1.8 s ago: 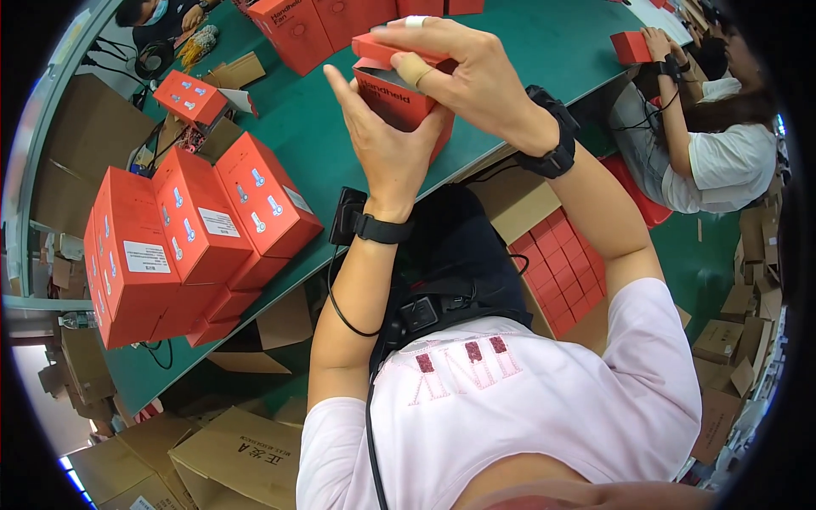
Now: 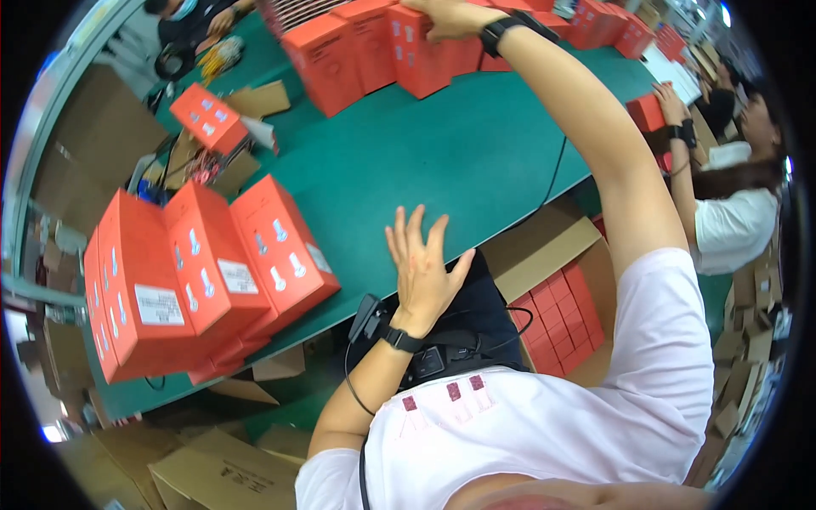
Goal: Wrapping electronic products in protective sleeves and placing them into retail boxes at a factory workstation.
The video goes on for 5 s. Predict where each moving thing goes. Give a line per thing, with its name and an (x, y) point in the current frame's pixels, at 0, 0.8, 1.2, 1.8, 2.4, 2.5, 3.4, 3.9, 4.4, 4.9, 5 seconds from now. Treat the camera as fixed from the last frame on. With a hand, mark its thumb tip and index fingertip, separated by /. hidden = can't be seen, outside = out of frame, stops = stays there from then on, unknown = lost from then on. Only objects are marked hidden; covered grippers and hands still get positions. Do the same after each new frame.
red handheld fan box: (421, 52) hidden hidden (506, 124) stops
red handheld fan box: (283, 249) (319, 232) (404, 231) (413, 235) (410, 241) (412, 244) (419, 243) (447, 243) (435, 235) (432, 227) (423, 218)
clear plastic tray: hidden hidden hidden hidden hidden hidden hidden hidden (462, 231) (460, 222) (460, 207)
left hand: (464, 250)/(440, 217) (315, 306)/(336, 288) (425, 303)/(351, 240) (434, 253)/(441, 168) (437, 258)/(444, 196) (438, 258)/(446, 199) (428, 265)/(444, 193) (448, 268)/(466, 186) (435, 263)/(448, 178) (439, 263)/(450, 179) (429, 248)/(434, 166)
right hand: (429, 42)/(408, 6) (295, 175)/(322, 154) (445, 160)/(450, 156) (490, 144)/(479, 135) (453, 221)/(442, 208) (454, 223)/(439, 211) (515, 210)/(502, 169) (501, 243)/(482, 234) (471, 260)/(465, 203) (454, 222)/(452, 207) (466, 199)/(461, 189)

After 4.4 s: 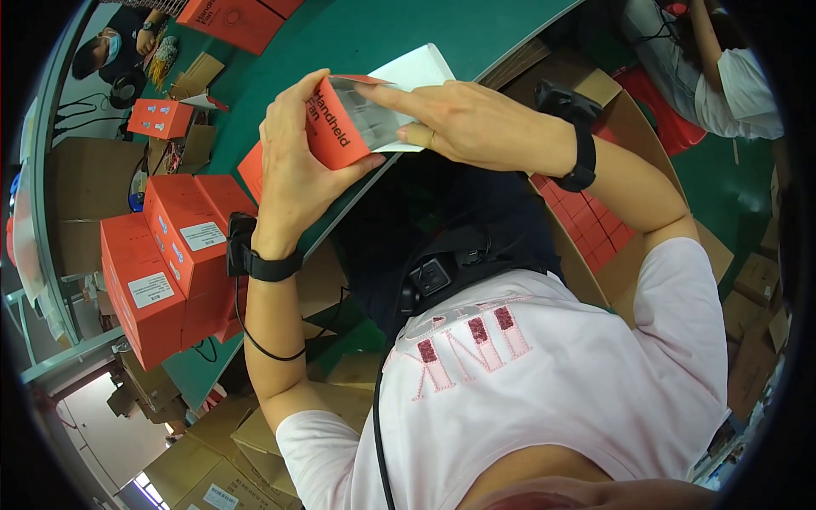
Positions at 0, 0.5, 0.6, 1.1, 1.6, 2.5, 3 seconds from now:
red handheld fan box: (326, 134) (329, 127) (325, 122) (286, 149) stops
clear plastic tray: (370, 115) (372, 106) (371, 91) (402, 55) (401, 66) (386, 66) (386, 66)
handheld fan in white sleeve: hidden hidden (359, 88) (382, 58) (375, 62) (263, 53) (284, 129)
left hand: (372, 159)/(326, 72) (376, 157)/(336, 72) (364, 145)/(322, 68) (391, 87)/(337, 33) (395, 83)/(330, 30) (300, 35)/(197, 46) (193, 126)/(236, 83)
right hand: (403, 140)/(360, 86) (374, 109)/(369, 95) (379, 81)/(371, 73) (404, 31)/(404, 5) (378, 28)/(384, 27) outside (350, 178)/(317, 157)

